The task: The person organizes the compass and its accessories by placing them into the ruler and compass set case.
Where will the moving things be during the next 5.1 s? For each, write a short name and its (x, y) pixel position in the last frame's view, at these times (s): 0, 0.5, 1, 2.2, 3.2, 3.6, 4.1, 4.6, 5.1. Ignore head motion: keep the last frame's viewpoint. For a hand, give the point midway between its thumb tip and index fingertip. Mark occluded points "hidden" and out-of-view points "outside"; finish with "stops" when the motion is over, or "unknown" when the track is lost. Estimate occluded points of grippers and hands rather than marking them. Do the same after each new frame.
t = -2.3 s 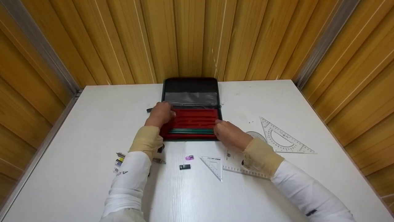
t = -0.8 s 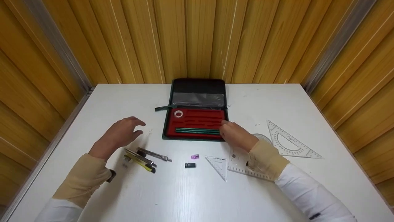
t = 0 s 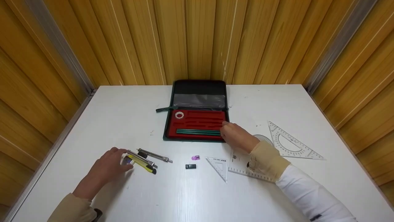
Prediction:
small white eraser with blue sleeve: (127, 160) (127, 161) (127, 161) (140, 141) (167, 118) (175, 119) (180, 121) (181, 123) (181, 124)
left hand: (132, 162) (132, 162) (134, 164) (144, 145) (170, 124) (177, 122) (183, 122) stops

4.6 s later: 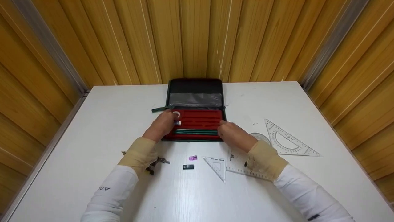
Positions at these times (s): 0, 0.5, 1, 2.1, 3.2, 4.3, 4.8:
left hand: (179, 123) (179, 124) (179, 124) (168, 126) (150, 148) (157, 160) (159, 159)

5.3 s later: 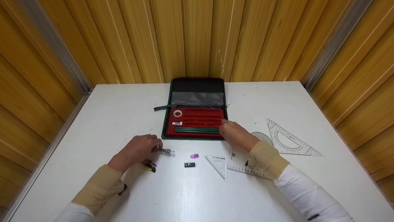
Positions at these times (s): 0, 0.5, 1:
silver metal compass: (163, 150) (168, 130) (185, 121)
left hand: (162, 153) (171, 134) (185, 124)

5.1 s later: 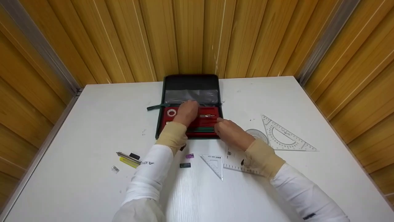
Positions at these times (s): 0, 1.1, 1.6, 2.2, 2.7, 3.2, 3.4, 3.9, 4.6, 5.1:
silver metal divider compass: (129, 157) (129, 157) (129, 157) (139, 167) (139, 167) (137, 166) (136, 165) (138, 151) (169, 125) (188, 119)
left hand: (199, 112) (168, 125) (143, 149) (141, 166) (142, 166) (141, 165) (141, 165) (143, 152) (173, 128) (191, 121)

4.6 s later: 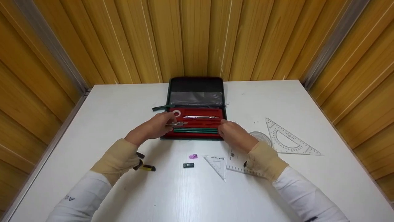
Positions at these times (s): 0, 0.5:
silver metal divider compass: (174, 124) (193, 119)
left hand: (177, 128) (195, 122)

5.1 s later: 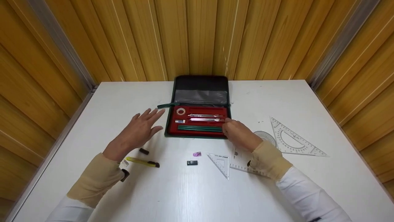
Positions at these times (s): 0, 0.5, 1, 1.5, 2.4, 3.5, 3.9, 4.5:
small black rectangular case: (144, 151) (144, 151) (144, 151) (145, 151) (149, 144) (182, 119) (190, 116) (193, 119)
left hand: (166, 122) (149, 140) (145, 150) (148, 156) (154, 149) (188, 123) (196, 120) (198, 123)

